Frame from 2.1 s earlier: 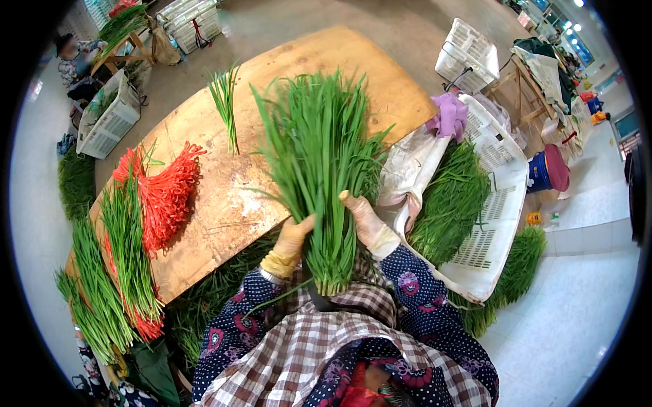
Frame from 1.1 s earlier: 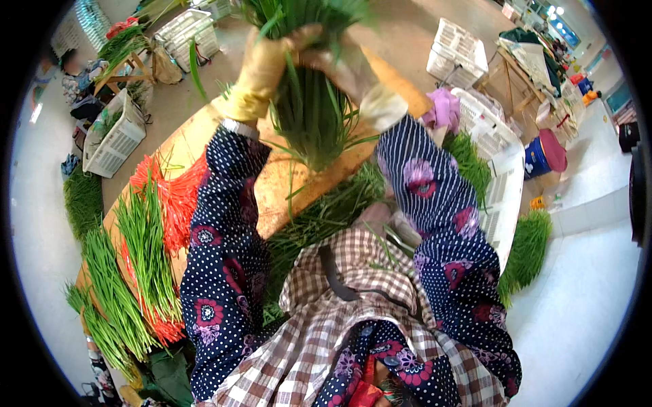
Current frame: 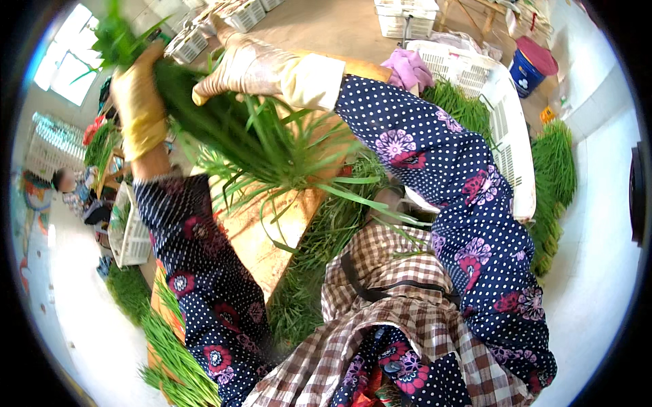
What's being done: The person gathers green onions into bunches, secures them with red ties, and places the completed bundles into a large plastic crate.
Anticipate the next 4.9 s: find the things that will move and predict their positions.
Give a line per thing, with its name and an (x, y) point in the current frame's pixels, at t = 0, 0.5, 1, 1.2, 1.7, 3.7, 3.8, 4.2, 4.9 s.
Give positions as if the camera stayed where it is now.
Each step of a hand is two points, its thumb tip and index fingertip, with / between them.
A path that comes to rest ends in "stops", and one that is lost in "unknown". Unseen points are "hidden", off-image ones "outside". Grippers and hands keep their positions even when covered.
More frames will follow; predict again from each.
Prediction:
large bunch of green onions: (229, 127) (189, 157) (201, 126) (192, 140) (178, 211) (222, 234) (224, 232) (203, 192) (254, 170)
left hand: (151, 48)/(154, 47) (115, 94)/(112, 87) (143, 56)/(133, 38) (121, 79)/(114, 64) (58, 189)/(58, 157) (64, 217)/(65, 208) (66, 214)/(68, 205) (71, 211)/(78, 211) (150, 140)/(153, 147)
right hand: (195, 99)/(222, 17) (243, 103)/(243, 43) (288, 156)/(272, 134) (301, 190)/(292, 162) (320, 239)/(315, 229) (361, 278)/(342, 268) (352, 273)/(334, 261) (295, 240)/(286, 246) (363, 208)/(356, 212)

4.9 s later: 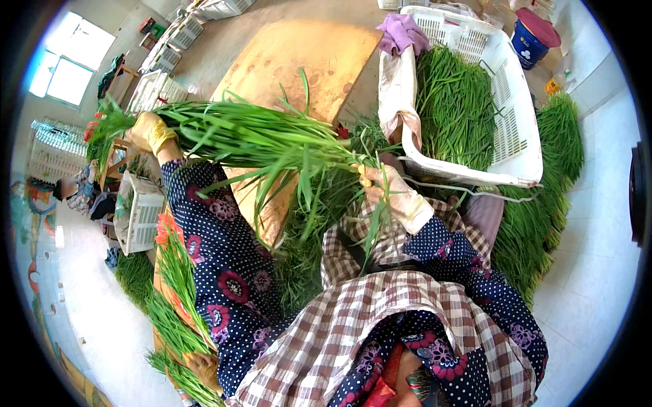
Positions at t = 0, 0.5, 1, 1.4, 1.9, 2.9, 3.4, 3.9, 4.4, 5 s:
large bunch of green onions: (250, 137) (267, 120) (273, 117) (273, 123) (275, 129) (280, 152) (278, 131) (259, 163) (251, 179) (246, 170)
left hand: (142, 117)/(145, 123) (174, 85)/(164, 93) (167, 79)/(159, 92) (175, 87)/(175, 93) (183, 95)/(178, 101) (192, 127)/(198, 126) (190, 127)/(201, 118) (171, 138)/(181, 124) (163, 132)/(172, 113) (160, 127)/(166, 109)
right hand: (364, 165)/(357, 170) (366, 162)/(372, 130) (366, 179)/(353, 174) (367, 179)/(365, 177) (347, 197)/(346, 193) (352, 186)/(352, 190) (365, 166)/(358, 174) (385, 151)/(364, 144) (387, 150)/(378, 150) (319, 188)/(306, 170)

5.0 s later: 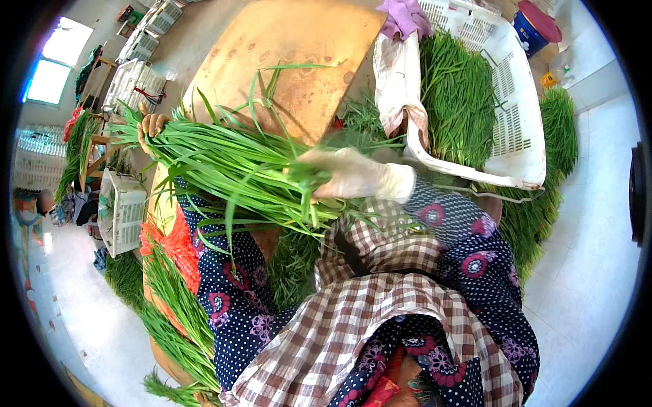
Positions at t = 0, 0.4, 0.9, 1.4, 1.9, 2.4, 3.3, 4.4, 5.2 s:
large bunch of green onions: (234, 168) (245, 168) (245, 174) (252, 169) (251, 165) (261, 162) (268, 138) (256, 137) (265, 136)
left hand: (141, 127)/(146, 106) (148, 124)/(151, 107) (148, 124)/(150, 120) (153, 129)/(156, 126) (155, 127)/(157, 126) (161, 130)/(164, 133) (161, 108)/(164, 108) (154, 118)/(158, 117) (159, 115)/(164, 113)
right hand: (318, 190)/(303, 171) (332, 185)/(322, 151) (326, 190)/(313, 183) (407, 147)/(399, 156) (336, 197)/(312, 185) (385, 183)/(381, 184) (376, 110)/(363, 119) (329, 158)/(311, 149) (361, 187)/(347, 181)

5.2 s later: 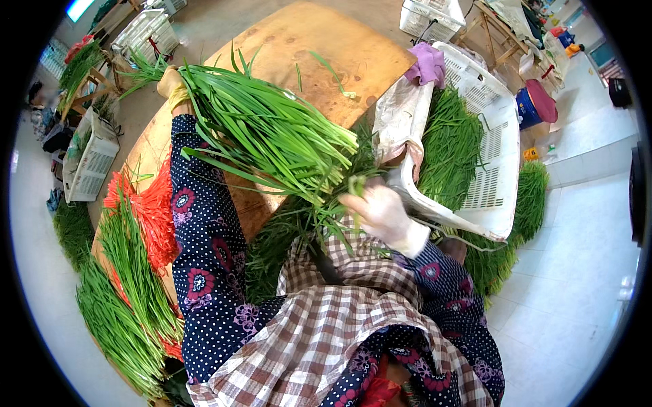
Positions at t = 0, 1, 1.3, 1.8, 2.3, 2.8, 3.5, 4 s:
large bunch of green onions: (265, 128) (256, 128) (261, 121) (261, 120) (264, 122) (261, 117) (276, 106) (280, 112)
left hand: (173, 67)/(178, 68) (155, 80)/(162, 81) (162, 71)/(168, 73) (166, 67)/(170, 69) (164, 74)/(169, 76) (164, 75)/(167, 80) (187, 44)/(183, 54) (193, 46)/(186, 53)
right hand: (354, 202)/(343, 193) (377, 250)/(362, 241) (322, 191)/(318, 179) (314, 164)/(315, 170) (370, 206)/(372, 206) (340, 248)/(332, 239) (357, 127)/(359, 127) (389, 140)/(388, 142)

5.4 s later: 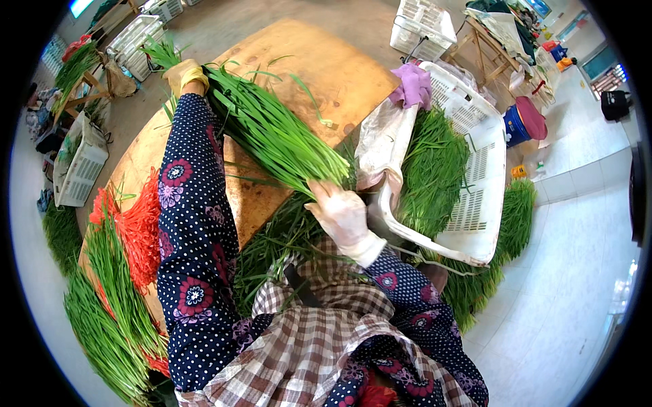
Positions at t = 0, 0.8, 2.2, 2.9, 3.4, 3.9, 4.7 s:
large bunch of green onions: (270, 130) (275, 129) (286, 128) (292, 125) (289, 127) (288, 124) (276, 132)
left hand: (192, 66)/(183, 69) (193, 66)/(190, 69) (202, 75)/(199, 76) (212, 75)/(196, 72) (202, 76)/(200, 78) (202, 75)/(199, 76) (189, 75)/(193, 81)
right hand: (311, 203)/(313, 181) (345, 159)/(351, 146) (352, 261)/(349, 254) (327, 189)/(327, 184) (331, 247)/(327, 232) (321, 194)/(318, 184) (362, 188)/(361, 183)

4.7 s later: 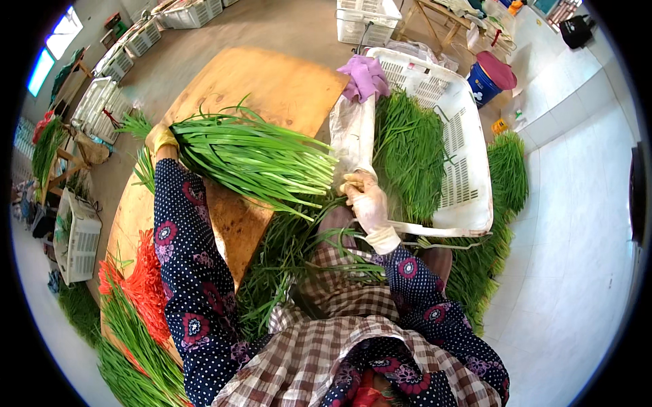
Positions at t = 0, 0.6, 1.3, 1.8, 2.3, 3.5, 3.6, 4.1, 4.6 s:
large bunch of green onions: (253, 158) (249, 162) (236, 185) (243, 182) (247, 178) (245, 177) (233, 183) (239, 184) (238, 179)
left hand: (158, 126)/(163, 130) (158, 126)/(164, 127) (149, 134)/(158, 131) (154, 129)/(163, 126) (159, 127)/(169, 127) (157, 121)/(163, 108) (150, 126)/(157, 112) (151, 125)/(157, 109) (141, 127)/(148, 100)
right hand: (339, 194)/(337, 189) (337, 191)/(335, 186) (315, 216)/(311, 211) (318, 215)/(319, 207) (345, 221)/(344, 216) (315, 191)/(322, 155) (299, 207)/(303, 171) (292, 148)/(294, 138) (338, 242)/(341, 242)

